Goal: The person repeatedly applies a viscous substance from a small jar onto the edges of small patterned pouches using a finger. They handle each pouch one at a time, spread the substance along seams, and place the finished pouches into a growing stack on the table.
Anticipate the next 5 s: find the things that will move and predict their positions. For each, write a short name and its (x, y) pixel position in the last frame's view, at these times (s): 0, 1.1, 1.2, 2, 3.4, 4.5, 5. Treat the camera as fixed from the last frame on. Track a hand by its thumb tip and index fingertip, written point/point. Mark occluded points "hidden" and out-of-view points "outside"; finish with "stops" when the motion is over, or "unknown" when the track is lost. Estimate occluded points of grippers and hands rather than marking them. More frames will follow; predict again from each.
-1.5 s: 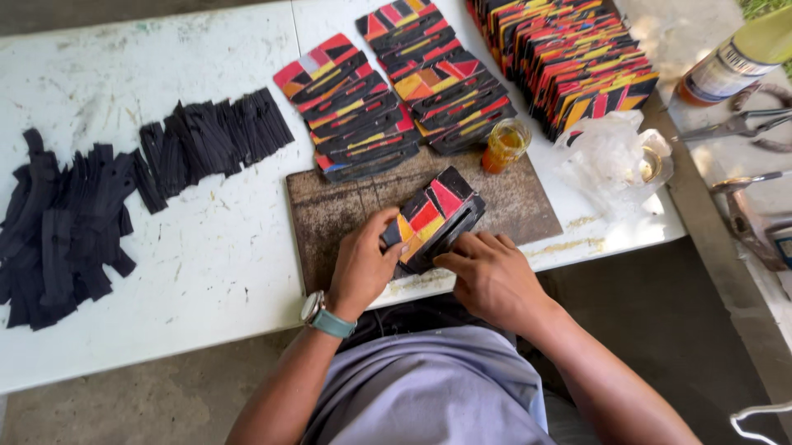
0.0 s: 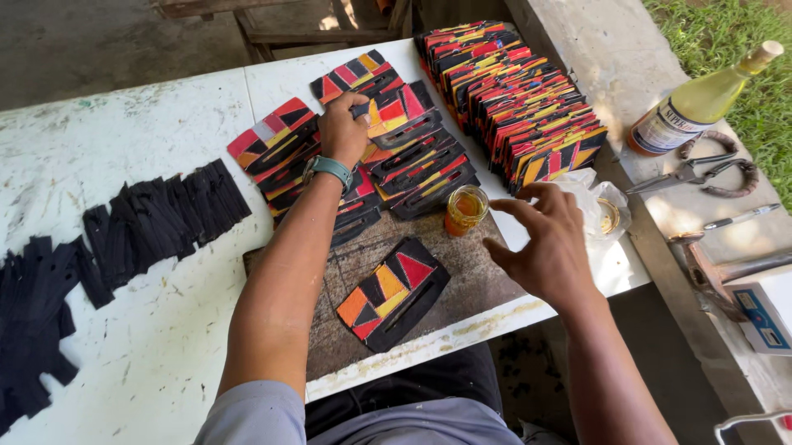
black, red and yellow patterned pouch: (398, 114) (393, 137) stops
left hand: (368, 114)/(365, 98) (358, 318)/(361, 295) (360, 324)/(366, 302) (370, 340)/(379, 312) (368, 345)/(367, 309) (373, 340)/(366, 301) (372, 340)/(366, 302)
right hand: (486, 242)/(492, 201) (494, 261)/(488, 204) (491, 268)/(485, 218) (445, 376)/(435, 286) (472, 306)/(460, 289) (430, 372)/(433, 279) (435, 335)/(431, 296)

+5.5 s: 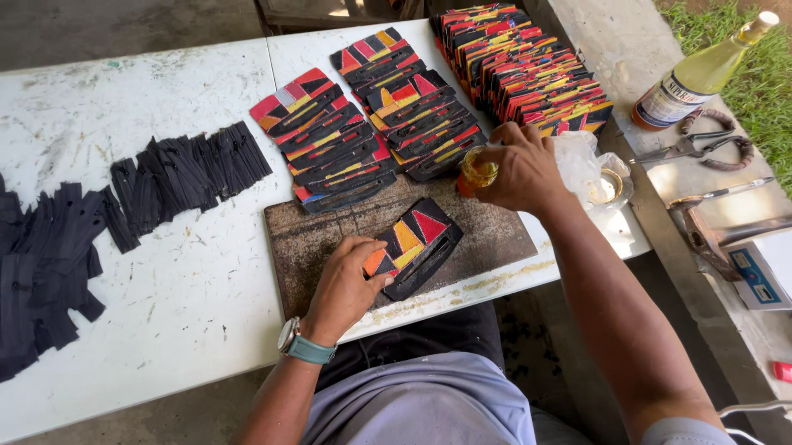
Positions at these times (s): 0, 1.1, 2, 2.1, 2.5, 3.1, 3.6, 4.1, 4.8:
black, red and yellow patterned pouch: (412, 248) (414, 249) (415, 250) (417, 250) (415, 249) (412, 248) (411, 243) (393, 78) (395, 88)
left hand: (391, 280)/(382, 242) (387, 281)/(385, 256) (387, 281)/(386, 258) (386, 281)/(386, 257) (387, 282)/(386, 258) (387, 281)/(385, 256) (377, 257)/(369, 224) (362, 90)/(355, 77) (368, 98)/(342, 65)
right hand: (476, 201)/(477, 172) (430, 339)/(408, 262) (429, 318)/(405, 284) (438, 307)/(416, 275) (446, 294)/(428, 266) (456, 266)/(445, 232) (454, 278)/(446, 253) (492, 225)/(500, 194) (479, 195)/(480, 164)

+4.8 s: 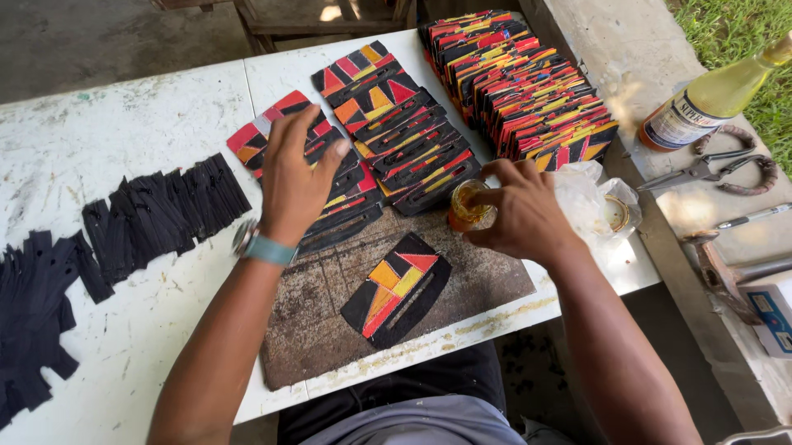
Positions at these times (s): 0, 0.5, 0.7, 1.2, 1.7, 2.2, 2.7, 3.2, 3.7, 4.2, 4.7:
left hand: (344, 145)/(314, 108) (360, 323)/(365, 296) (365, 339)/(371, 311) stops
right hand: (470, 242)/(471, 207) (493, 323)/(487, 244) (455, 376)/(443, 280) (439, 384)/(428, 295) (410, 412)/(391, 342) (465, 309)/(443, 274) (483, 262)/(484, 242) (485, 235)/(479, 216) (434, 367)/(437, 275) (422, 378)/(412, 315) (470, 244)/(470, 211)

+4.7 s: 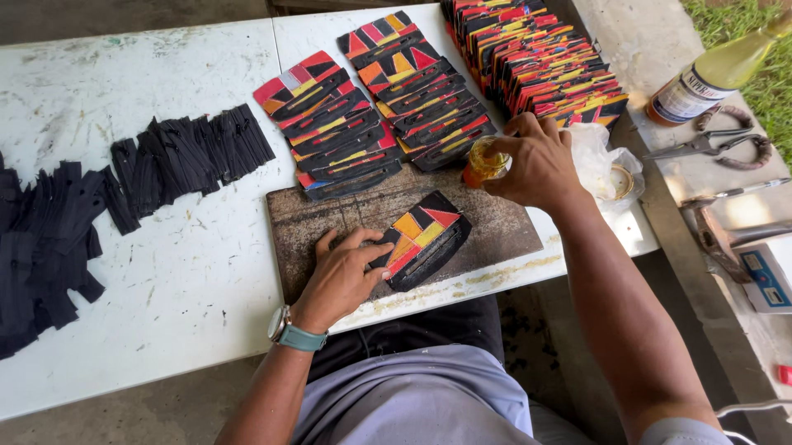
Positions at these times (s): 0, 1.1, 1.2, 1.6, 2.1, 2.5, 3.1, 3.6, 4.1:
right hand: (487, 192)/(488, 162) (433, 334)/(412, 260) (429, 334)/(408, 267) (434, 311)/(408, 277) (445, 299)/(428, 267) (467, 283)/(458, 226) (437, 310)/(421, 273) (433, 310)/(417, 281) (471, 271)/(461, 231)

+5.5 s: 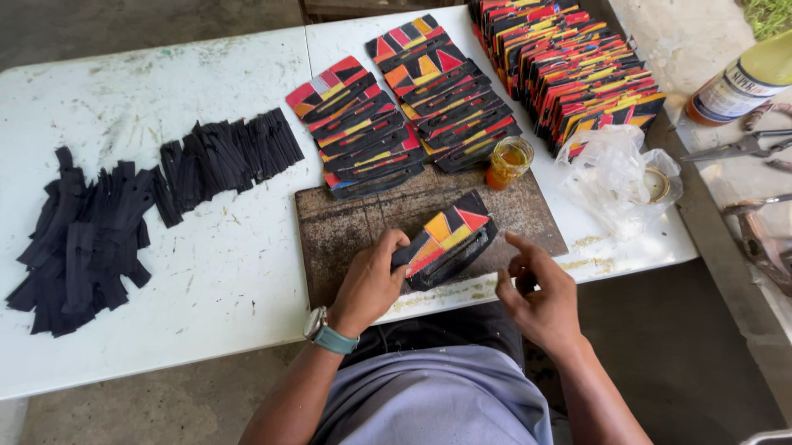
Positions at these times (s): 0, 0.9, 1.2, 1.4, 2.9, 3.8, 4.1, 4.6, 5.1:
black, red and yellow patterned pouch: (443, 239) (413, 51) (411, 55) (417, 55) (408, 62) stops
bunch of patterned pouches: (613, 120) (613, 120) (601, 111) (602, 107) (429, 259) (427, 228) (428, 240) stops
left hand: (412, 264)/(404, 241) (391, 57)/(387, 42) (388, 55)/(373, 35) (392, 49)/(371, 25) (409, 278)/(397, 246) (446, 272)/(419, 212) (412, 253)/(393, 223) (409, 242)/(406, 218) (408, 256)/(407, 222)
right hand: (501, 274)/(507, 237) (615, 120)/(625, 46) (608, 123)/(613, 60) (613, 120)/(611, 59) (456, 259)/(496, 186) (502, 194)/(501, 161) (503, 198)/(499, 160) (519, 197)/(521, 165) (469, 291)/(463, 220)

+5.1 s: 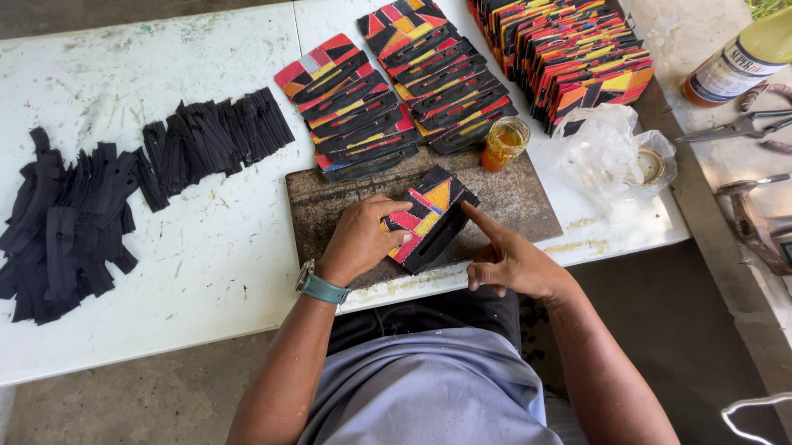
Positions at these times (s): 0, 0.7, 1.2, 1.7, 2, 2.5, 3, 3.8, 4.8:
right hand: (472, 274)/(466, 202) (443, 317)/(424, 255) (491, 236)/(469, 199) (511, 173)/(505, 138) (512, 172)/(508, 135) (476, 283)/(465, 198) (463, 290)/(443, 213) (439, 288)/(412, 252) (523, 162)/(520, 140)

